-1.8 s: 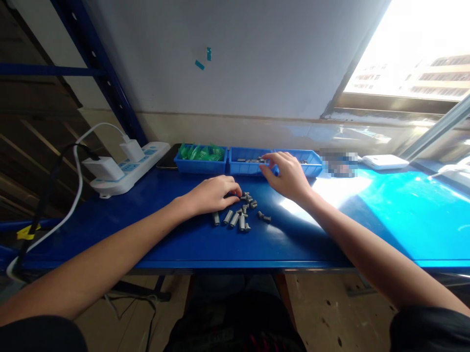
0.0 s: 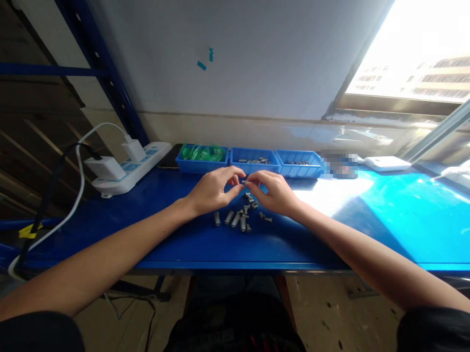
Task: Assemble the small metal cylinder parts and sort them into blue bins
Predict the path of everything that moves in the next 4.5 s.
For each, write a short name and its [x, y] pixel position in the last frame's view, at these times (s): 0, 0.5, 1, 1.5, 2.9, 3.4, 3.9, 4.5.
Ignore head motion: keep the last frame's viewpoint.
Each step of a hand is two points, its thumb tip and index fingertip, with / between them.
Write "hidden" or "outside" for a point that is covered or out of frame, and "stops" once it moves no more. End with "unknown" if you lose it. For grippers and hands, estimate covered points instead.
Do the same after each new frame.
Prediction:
small metal screw part: hidden hidden [239, 192] [242, 183] [243, 182] [241, 183] hidden hidden
silver metal cylinder: [217, 218] [217, 218] [217, 218] [217, 218] [217, 218] [217, 218] [217, 218] [231, 187]
left hand: [242, 187]/[244, 179] [244, 184]/[242, 186] [241, 197]/[244, 197] [244, 186]/[241, 183] [243, 190]/[245, 181] [246, 186]/[244, 186] [211, 234]/[231, 205] [234, 188]/[228, 188]
right hand: [247, 185]/[247, 186] [245, 190]/[243, 184] [289, 154]/[291, 147] [246, 190]/[244, 188] [248, 182]/[247, 186] [248, 188]/[243, 185] [302, 144]/[306, 137] [238, 199]/[237, 186]

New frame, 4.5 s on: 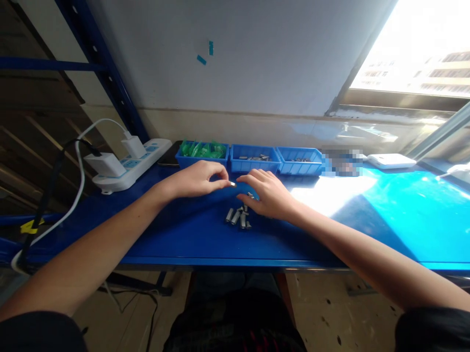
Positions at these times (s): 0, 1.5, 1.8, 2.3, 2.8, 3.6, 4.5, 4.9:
silver metal cylinder: [231, 184] [242, 186] [247, 184] [244, 179] [242, 179] hidden hidden hidden
silver metal cylinder: [229, 215] [229, 215] [229, 215] [229, 215] [229, 215] [232, 211] [241, 178] [244, 179]
left hand: [233, 185]/[228, 185] [240, 188]/[241, 190] [243, 193]/[246, 181] [241, 179]/[241, 183] [242, 186]/[244, 179] [230, 218]/[236, 208] [247, 177]/[239, 181] [247, 185]/[244, 179]
right hand: [238, 196]/[237, 183] [248, 183]/[248, 190] [249, 175]/[255, 193] [243, 187]/[244, 182] [249, 179]/[248, 187] [275, 159]/[277, 155] [244, 182]/[243, 180] [248, 177]/[245, 180]

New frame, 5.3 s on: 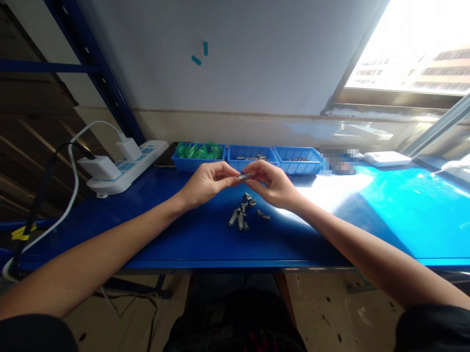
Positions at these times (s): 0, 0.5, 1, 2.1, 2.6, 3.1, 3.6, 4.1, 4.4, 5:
left hand: [243, 182]/[239, 178] [244, 188]/[245, 183] [242, 181]/[241, 177] [240, 180]/[239, 180] [242, 182]/[240, 183] [241, 187]/[243, 179] [239, 180]/[238, 191] [243, 199]/[242, 199] [231, 202]/[238, 200] [219, 218]/[227, 208]
right hand: [246, 183]/[243, 174] [246, 176]/[252, 194] [248, 179]/[245, 177] [247, 186]/[243, 179] [245, 187]/[247, 184] [243, 183]/[243, 180] [243, 187]/[239, 184] [271, 157]/[271, 157] [266, 160]/[268, 155] [246, 183]/[244, 178]

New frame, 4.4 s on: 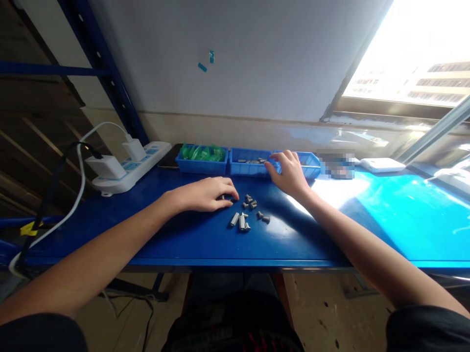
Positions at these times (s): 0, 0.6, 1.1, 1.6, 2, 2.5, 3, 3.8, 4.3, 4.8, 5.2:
small metal screw part: hidden hidden [236, 188] [240, 189] [242, 186] [240, 185] [243, 183] [282, 149] hidden hidden hidden
small metal screw part: hidden hidden [230, 202] [230, 202] [230, 202] [230, 202] [230, 202] [231, 206] [236, 191] [240, 192] [242, 186]
left hand: [233, 204]/[239, 202] [221, 218]/[229, 209] [236, 191]/[235, 190] [245, 193]/[240, 191] [242, 190]/[243, 186] [243, 185]/[239, 194] [241, 186]/[240, 184] [232, 210]/[232, 205] [236, 195]/[234, 197] [242, 193]/[239, 196] [243, 185]/[240, 193]
right hand: [266, 164]/[268, 159] [247, 185]/[246, 180] [242, 192]/[241, 185] [245, 192]/[239, 195] [243, 190]/[245, 189] [243, 190]/[239, 187] [244, 182]/[243, 188] [280, 156]/[279, 152] [241, 193]/[237, 187] [245, 193]/[242, 187] [244, 189]/[243, 187]

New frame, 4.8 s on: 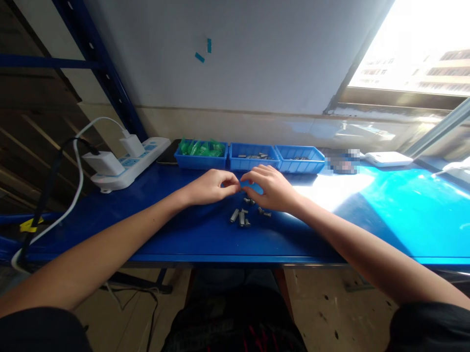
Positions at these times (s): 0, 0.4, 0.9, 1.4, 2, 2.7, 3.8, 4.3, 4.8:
small metal screw part: hidden hidden hidden hidden hidden [246, 195] [243, 181] [244, 177] [246, 176]
left hand: [242, 189]/[239, 192] [244, 180]/[241, 189] [244, 184]/[242, 182] [243, 178]/[239, 192] [244, 185]/[243, 182] [243, 196]/[253, 196] [246, 186]/[243, 179] [246, 181]/[243, 182] [249, 179]/[248, 177]
right hand: [245, 188]/[242, 183] [244, 184]/[244, 183] [245, 182]/[245, 183] [245, 185]/[243, 183] [247, 180]/[246, 183] [294, 149]/[293, 140] [246, 184]/[246, 183] [246, 184]/[245, 177] [249, 178]/[245, 177]

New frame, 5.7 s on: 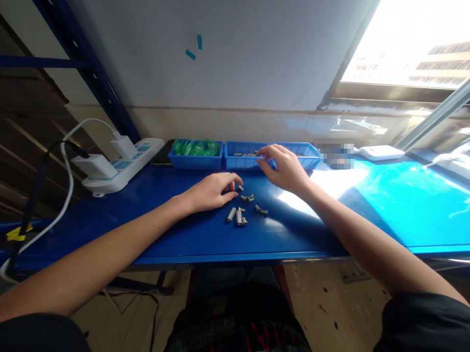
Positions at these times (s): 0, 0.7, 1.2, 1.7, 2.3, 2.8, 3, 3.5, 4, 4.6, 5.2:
small metal screw part: [240, 189] [239, 178] [241, 177] [240, 177] [240, 178] [242, 179] [277, 142] hidden hidden hidden hidden
small metal screw part: [243, 198] [243, 198] [243, 198] [243, 198] [243, 198] [243, 198] [241, 195] [237, 190] [237, 183] [239, 180] [242, 176]
left hand: [239, 194]/[244, 187] [244, 179]/[238, 183] [240, 185]/[243, 178] [240, 180]/[239, 177] [242, 185]/[241, 177] [244, 188]/[242, 185] [245, 199]/[249, 197] [236, 196]/[237, 196] [241, 184]/[236, 182] [242, 186]/[239, 184] [243, 185]/[242, 175]
right hand: [260, 161]/[257, 157] [242, 185]/[241, 181] [243, 178]/[247, 187] [241, 182]/[241, 181] [245, 177]/[245, 183] [245, 178]/[249, 185] [277, 146]/[276, 145] [243, 181]/[239, 176] [241, 186]/[240, 185] [243, 181]/[241, 182] [245, 176]/[245, 182]

